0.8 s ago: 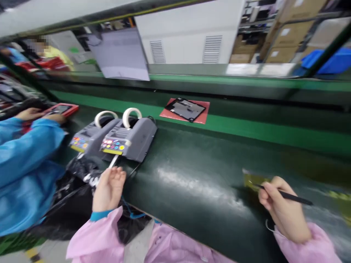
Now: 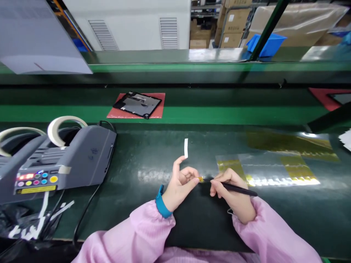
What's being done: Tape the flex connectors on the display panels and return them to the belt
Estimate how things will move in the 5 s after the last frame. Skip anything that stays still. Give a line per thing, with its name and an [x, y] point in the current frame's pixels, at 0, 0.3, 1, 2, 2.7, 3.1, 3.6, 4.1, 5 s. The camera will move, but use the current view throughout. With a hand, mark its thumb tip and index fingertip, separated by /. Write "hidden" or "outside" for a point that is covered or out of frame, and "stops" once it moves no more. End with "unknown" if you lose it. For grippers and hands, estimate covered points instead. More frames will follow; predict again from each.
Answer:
black tweezers: [231, 187] [237, 175] [229, 177] [232, 148] [231, 148] [231, 148] [231, 149] [256, 130] [270, 106]
display panel with flex cable: [342, 99] [342, 99] [342, 99] [342, 99] [342, 99] [342, 99] [342, 99] [342, 99] [281, 95]
red bubble wrap sheet: [335, 100] [335, 100] [335, 100] [335, 100] [335, 100] [335, 100] [335, 100] [335, 100] [272, 95]
white tape strip: [186, 148] [184, 147] [185, 146] [177, 138] [178, 139] [178, 139] [178, 140] [177, 138] [178, 133]
small yellow tape piece: [201, 179] [197, 175] [202, 173] [215, 141] [214, 141] [214, 141] [214, 142] hidden hidden
left hand: [200, 179]/[187, 158] [197, 175]/[184, 158] [198, 175]/[186, 156] [179, 155]/[176, 147] [180, 156]/[177, 148] [180, 156]/[177, 148] [180, 156]/[177, 148] [179, 154]/[177, 147] [179, 149]/[179, 141]
right hand: [211, 181]/[220, 186] [221, 169]/[226, 175] [215, 170]/[222, 178] [229, 140]/[228, 146] [227, 141]/[228, 148] [227, 141]/[229, 148] [227, 141]/[229, 148] [245, 123]/[243, 125] [267, 108]/[268, 110]

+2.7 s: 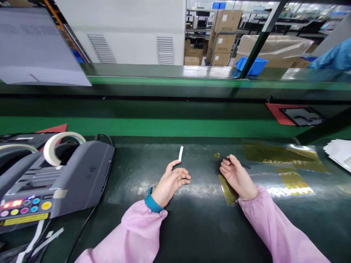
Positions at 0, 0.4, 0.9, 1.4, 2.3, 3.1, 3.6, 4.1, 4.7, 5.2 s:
black tweezers: [234, 162] [233, 162] [233, 163] [255, 144] [263, 121] [186, 171] [244, 186] [214, 214] [209, 214] [204, 216]
display panel with flex cable: [303, 116] [303, 116] [303, 116] [303, 116] [272, 111] [193, 155] [183, 182] stops
red bubble wrap sheet: [296, 115] [296, 115] [296, 115] [296, 115] [264, 109] [183, 146] [189, 167] [187, 164] stops
white tape strip: [181, 153] [181, 154] [181, 154] [180, 153] [181, 147] [136, 146] [143, 129] [177, 158] [198, 164] [190, 159]
small yellow tape piece: [217, 155] [216, 155] [216, 155] hidden hidden [181, 149] [218, 159] [187, 210] [184, 213] [182, 215]
left hand: [185, 171]/[180, 162] [185, 171]/[180, 162] [185, 171]/[180, 162] [183, 169]/[180, 161] [183, 163]/[181, 154] [170, 157]/[145, 148] [162, 150]/[148, 135] [179, 190]/[179, 161] [184, 185]/[189, 167] [181, 201]/[182, 167]
right hand: [230, 155]/[230, 161] [229, 155]/[231, 161] [230, 155]/[231, 162] [245, 137]/[242, 138] [261, 122]/[262, 124] [177, 176]/[175, 166] [227, 181]/[227, 184] [208, 207]/[211, 213] [201, 214]/[206, 215] [193, 217]/[198, 219]

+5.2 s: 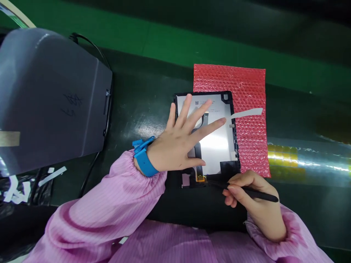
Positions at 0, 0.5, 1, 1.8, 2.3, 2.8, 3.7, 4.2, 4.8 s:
black tweezers: [247, 191] [245, 200] [243, 199] [242, 197] [241, 197] [324, 174] [211, 131] [208, 130] [208, 125]
white tape strip: [247, 113] [252, 94] [268, 90] [279, 140] [275, 154] [255, 139] [194, 131] stops
left hand: [210, 165]/[227, 123] [214, 152]/[228, 112] [213, 148]/[227, 113] [213, 181]/[242, 146] [209, 177]/[242, 152] [206, 156]/[231, 148] [186, 126]/[195, 98] [194, 148]/[197, 97] [194, 149]/[199, 101]
right hand: [228, 187]/[234, 191] [225, 195]/[231, 201] [222, 194]/[228, 199] [222, 190]/[228, 196] [222, 190]/[229, 197] [267, 168]/[298, 160] [191, 145]/[209, 138] [195, 142]/[204, 136] [191, 143]/[204, 134]

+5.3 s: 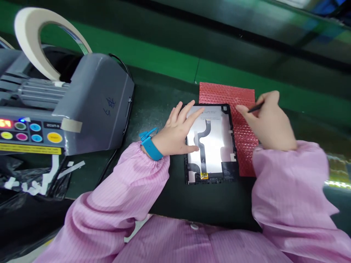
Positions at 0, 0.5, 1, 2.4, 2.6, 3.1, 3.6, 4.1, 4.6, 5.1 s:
black tweezers: [254, 108] [247, 120] [237, 131] [271, 106] [275, 94] [247, 133] [322, 173] [335, 183] [321, 187] [323, 186]
display panel with flex cable: [211, 144] [209, 144] [208, 145] [229, 112] [250, 82] [260, 42] stops
red bubble wrap sheet: [229, 128] [229, 124] [227, 128] [224, 118] [243, 88] [257, 48] stops
right hand: [234, 110]/[255, 109] [222, 130]/[245, 120] [223, 132]/[239, 130] [250, 104]/[270, 105] [263, 82]/[271, 93] [239, 131]/[238, 138] [319, 166]/[310, 165] [327, 171]/[318, 173] [303, 174]/[304, 179] [307, 173]/[305, 181]

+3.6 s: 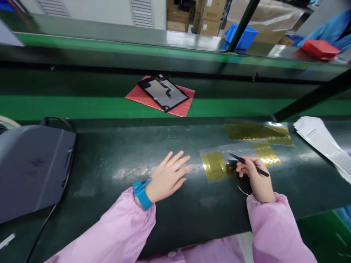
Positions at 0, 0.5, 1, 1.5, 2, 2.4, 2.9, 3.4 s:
black tweezers: [250, 164] [260, 170] [255, 176] [255, 175] [261, 175] [254, 174] [258, 175] [275, 173]
small yellow tape piece: hidden hidden [231, 167] [231, 167] [231, 167] [231, 167] [233, 168] [250, 162]
left hand: [183, 177]/[191, 167] [208, 191]/[217, 177] stops
right hand: [244, 160]/[243, 159] [250, 162]/[250, 165] [240, 169]/[245, 173] [241, 168]/[246, 174] [250, 168]/[255, 176] [242, 168]/[247, 173] [247, 167]/[252, 175] [274, 166]/[271, 175]

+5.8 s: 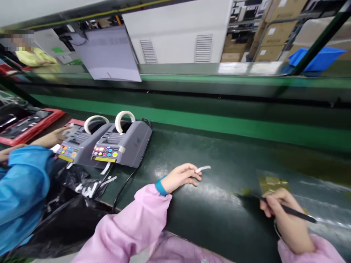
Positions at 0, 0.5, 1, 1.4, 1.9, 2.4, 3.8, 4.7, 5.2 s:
black tweezers: [286, 208] [243, 167] [251, 163] [253, 164] [254, 164] [254, 164] [253, 165] [250, 168] hidden
white tape strip: [203, 169] [208, 143] [213, 138] [216, 147] [216, 151] [216, 151] [215, 145] [213, 147] [197, 135]
small yellow tape piece: [245, 192] [222, 163] [234, 157] [238, 157] [238, 157] [239, 157] [235, 159] [230, 161] hidden
left hand: [197, 171]/[197, 171] [205, 152]/[206, 150] [205, 157]/[209, 142] [203, 159]/[211, 149] [203, 160]/[211, 154] [203, 160]/[211, 154] [202, 160]/[209, 147] [201, 163]/[208, 148] [197, 154]/[196, 141]
right hand: [266, 196]/[270, 205] [238, 160]/[241, 170] [248, 153]/[246, 162] [252, 155]/[250, 163] [253, 155]/[250, 163] [254, 155]/[251, 163] [250, 156]/[248, 163] [245, 158]/[244, 165] unknown

